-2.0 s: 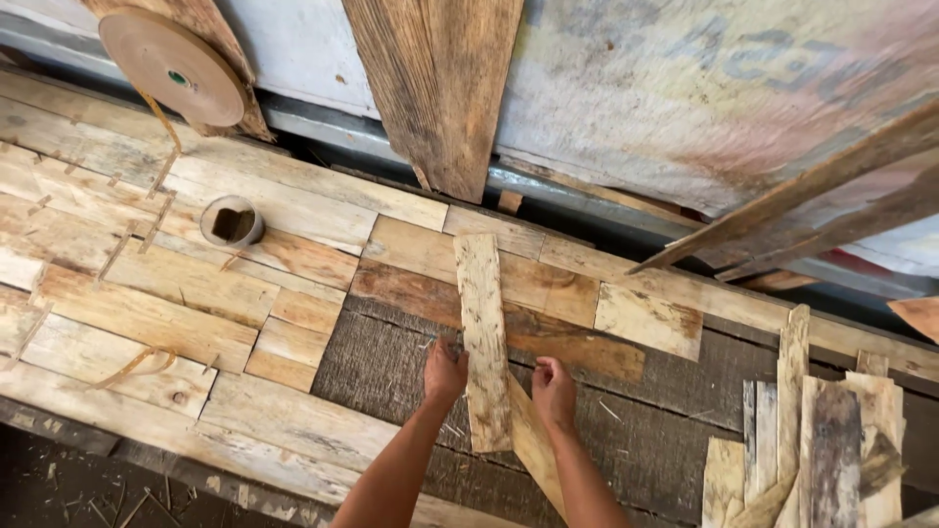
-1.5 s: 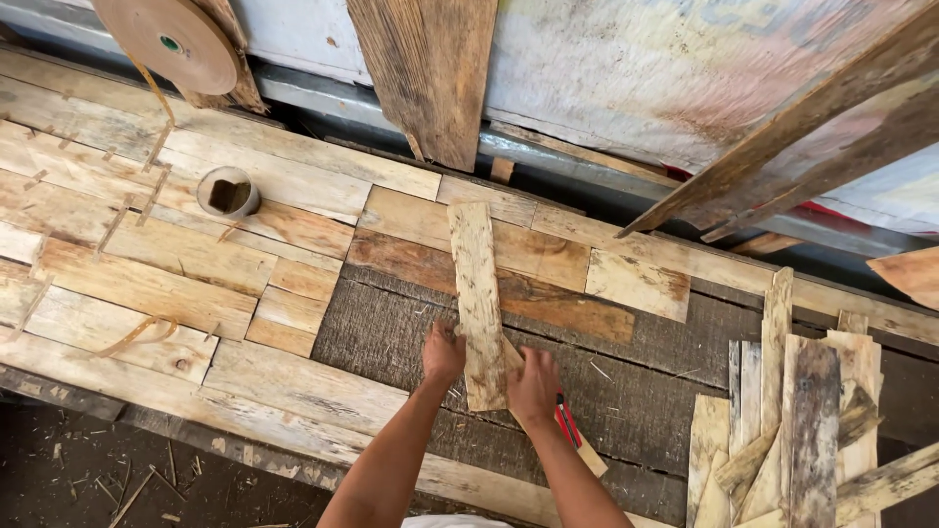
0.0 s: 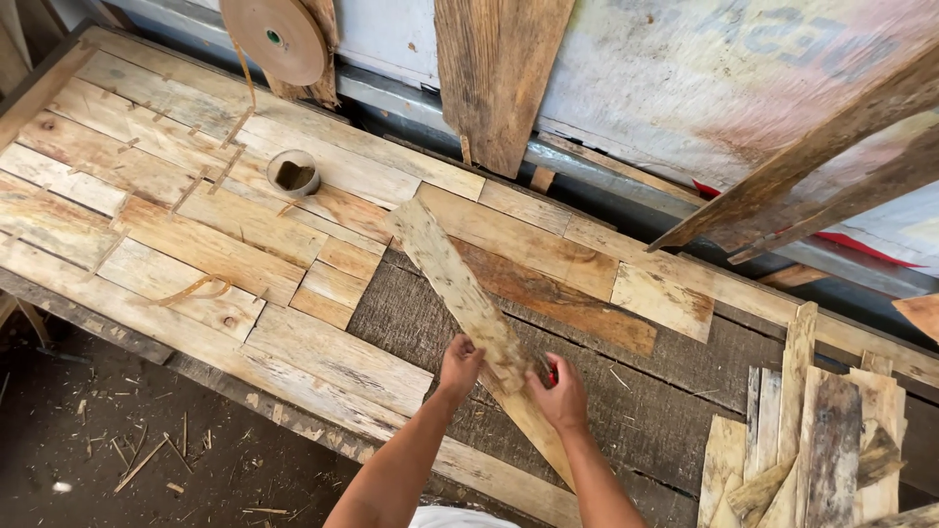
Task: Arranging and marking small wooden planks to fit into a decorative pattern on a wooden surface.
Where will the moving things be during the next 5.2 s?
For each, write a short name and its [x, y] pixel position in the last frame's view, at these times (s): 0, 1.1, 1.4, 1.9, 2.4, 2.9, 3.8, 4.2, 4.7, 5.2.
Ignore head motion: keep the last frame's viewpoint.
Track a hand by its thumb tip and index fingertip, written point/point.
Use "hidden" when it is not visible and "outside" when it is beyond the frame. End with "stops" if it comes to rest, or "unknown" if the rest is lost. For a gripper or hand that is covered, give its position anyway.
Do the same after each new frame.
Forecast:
smooth golden-tan wooden plank: [534, 424] [534, 424] [534, 424] [534, 424] [534, 424] [528, 398] [532, 400] [525, 396] stops
red utility knife: [552, 374] [540, 340] [539, 337] [544, 333] [579, 358] [539, 392] [540, 398] [552, 382] [558, 354] [560, 350]
left hand: [484, 349]/[482, 343] [455, 339]/[440, 306] [456, 338]/[443, 306] [455, 340]/[443, 305] [454, 340]/[445, 306] [449, 335]/[444, 307] stops
right hand: [525, 376]/[547, 357] [521, 355]/[537, 309] [521, 353]/[537, 307] [524, 346]/[540, 303] [570, 357]/[582, 348] [503, 406]/[532, 363] [510, 419]/[528, 370] [528, 382]/[552, 365] [540, 356]/[564, 336] [547, 349]/[566, 332]

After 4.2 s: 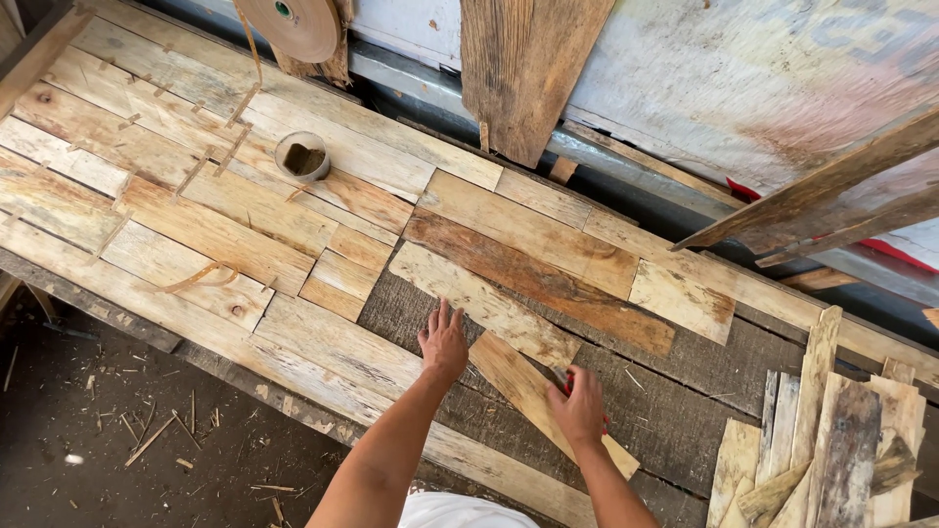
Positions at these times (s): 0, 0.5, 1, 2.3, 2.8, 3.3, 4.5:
red utility knife: [571, 387] [577, 357] [578, 353] [579, 353] [560, 397] [547, 392] [524, 363]
left hand: [460, 333]/[458, 308] [460, 336]/[459, 305] [460, 337]/[459, 305] [459, 336]/[456, 303] [461, 330]/[461, 301] [472, 328]/[467, 314] [437, 349]/[435, 335]
right hand: [545, 385]/[569, 368] [557, 358]/[582, 338] [563, 350]/[583, 333] [572, 354]/[585, 336] [521, 409]/[550, 365] [517, 410]/[537, 364] [515, 367]/[526, 344]

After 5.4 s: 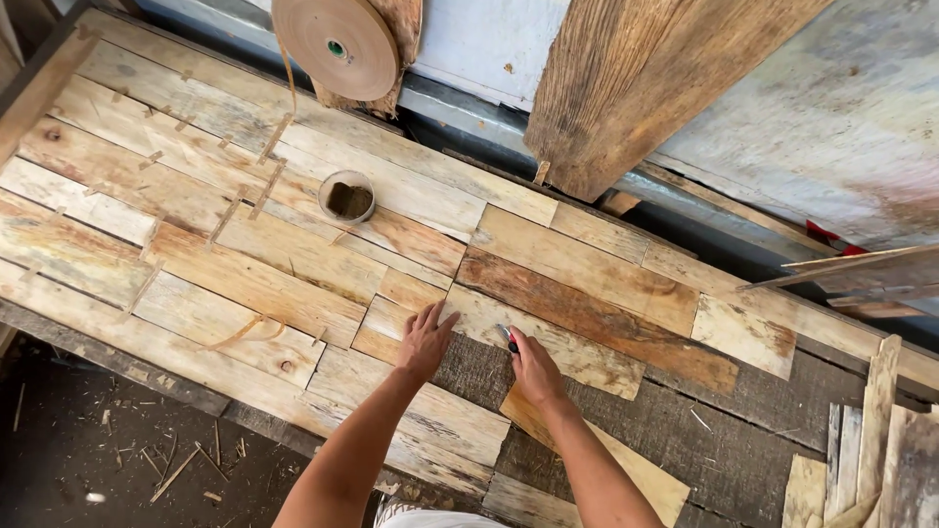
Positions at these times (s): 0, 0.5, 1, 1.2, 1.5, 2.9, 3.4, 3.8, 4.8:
red utility knife: [512, 345] [513, 345] [511, 346] [507, 347] [498, 344] [460, 325] [457, 324] [457, 324] [473, 332]
left hand: [449, 337]/[457, 313] [447, 332]/[456, 308] [438, 331]/[458, 308] [438, 320]/[458, 311] [439, 315]/[458, 314] stops
right hand: [514, 356]/[513, 326] [514, 358]/[515, 327] [515, 359]/[510, 328] [513, 361]/[507, 330] [503, 359]/[495, 324] [477, 338]/[458, 322] [479, 335]/[455, 319] [481, 333]/[455, 319] [495, 341]/[471, 329]

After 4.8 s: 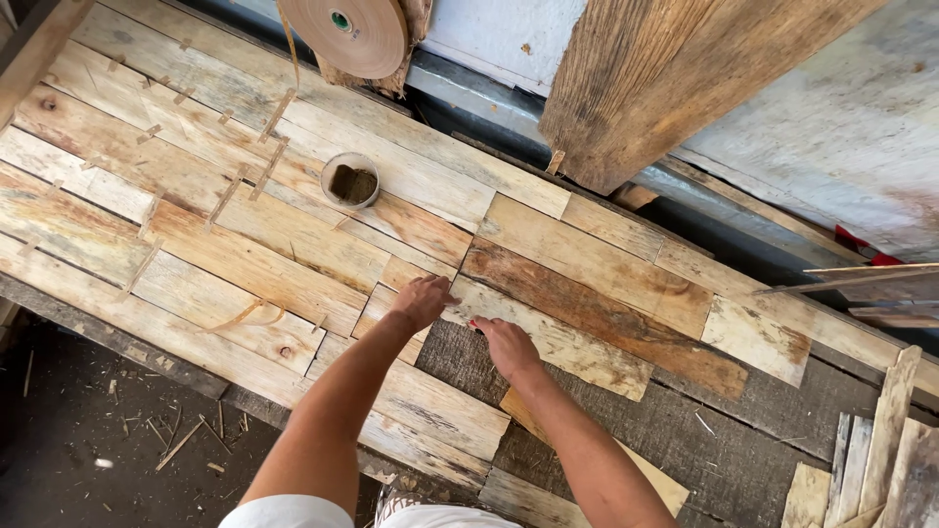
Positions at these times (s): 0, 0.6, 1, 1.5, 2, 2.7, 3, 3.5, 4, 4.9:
red utility knife: [474, 324] [480, 327] [502, 333] [522, 345] [543, 356] [544, 358] [543, 358] [556, 365] [566, 368] [597, 381]
left hand: [444, 304]/[460, 305] [449, 317]/[460, 302] [449, 314]/[459, 300] [447, 316]/[459, 304] [448, 318]/[459, 305] [508, 375]/[517, 340] [514, 379]/[517, 340] stops
right hand: [497, 335]/[472, 321] [510, 340]/[478, 321] [526, 343]/[499, 327] [535, 357]/[518, 344] [555, 364]/[539, 354] [553, 369]/[542, 357] [553, 365]/[542, 354] [573, 375]/[555, 358] [586, 376]/[565, 362] [619, 392]/[599, 376]

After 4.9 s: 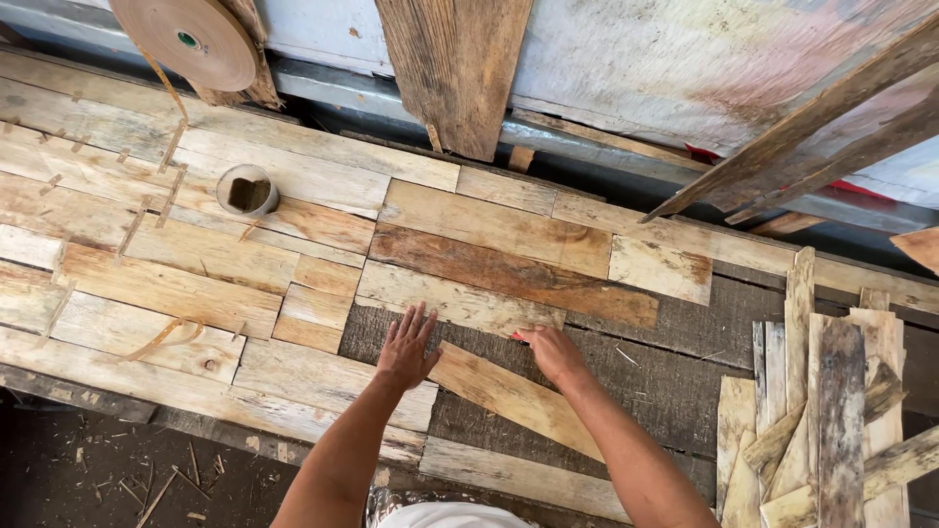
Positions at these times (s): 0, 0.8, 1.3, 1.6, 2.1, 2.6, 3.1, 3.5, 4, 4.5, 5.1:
red utility knife: [518, 336] [541, 341] [571, 349] [578, 352] [591, 351] [511, 339] [497, 341] [495, 342] [497, 343] [498, 338] [505, 325]
thin pale wood strip: hidden hidden hidden hidden hidden hidden hidden hidden hidden [454, 324] [437, 315]
left hand: [441, 349]/[433, 310] [441, 347]/[432, 308] [440, 348]/[431, 309] [442, 350]/[429, 309] [431, 334]/[429, 305] [427, 326]/[435, 310] [413, 330]/[431, 312] [431, 334]/[433, 314] [423, 329]/[430, 317] [429, 329]/[434, 318] [438, 322]/[433, 316]
right hand: [539, 342]/[520, 332] [564, 351]/[543, 337] [584, 353]/[567, 344] [590, 360]/[574, 347] [595, 362]/[590, 349] [505, 347]/[510, 337] [497, 354]/[502, 334] [501, 354]/[501, 335] [502, 355]/[501, 335] [503, 349]/[506, 336] [509, 335]/[507, 322]

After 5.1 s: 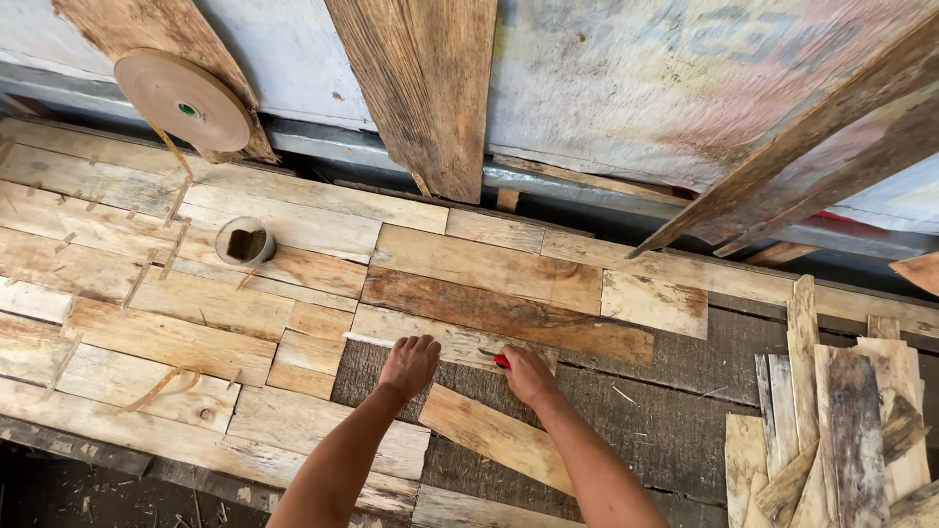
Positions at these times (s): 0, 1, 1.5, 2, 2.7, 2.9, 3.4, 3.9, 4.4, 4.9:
smooth golden-tan wooden plank: [512, 443] [512, 443] [512, 443] [512, 443] [512, 443] [512, 443] [517, 438] [523, 427] [495, 396] [488, 392]
red utility knife: [502, 361] [552, 327] [570, 293] [594, 280] [574, 318] [559, 342] [534, 437] [537, 409] [514, 377] [517, 402]
thin pale wood strip: [433, 352] [481, 284] [549, 250] [577, 241] [571, 228] stops
left hand: [436, 358]/[431, 352] [470, 299]/[489, 280] [511, 277]/[504, 249] [506, 291]/[501, 270] [493, 344]/[491, 325] [490, 388]/[491, 366] [481, 444]/[490, 403] [480, 439]/[489, 398] [447, 419]/[479, 370] [455, 405]/[462, 363]
right hand: [506, 371]/[505, 358] [552, 299]/[549, 300] [575, 268]/[569, 269] [605, 257]/[599, 259] [563, 300]/[559, 298] [543, 339]/[543, 340] [513, 466]/[531, 416] [535, 418]/[531, 405] [516, 386]/[511, 365] [495, 425]/[501, 367]

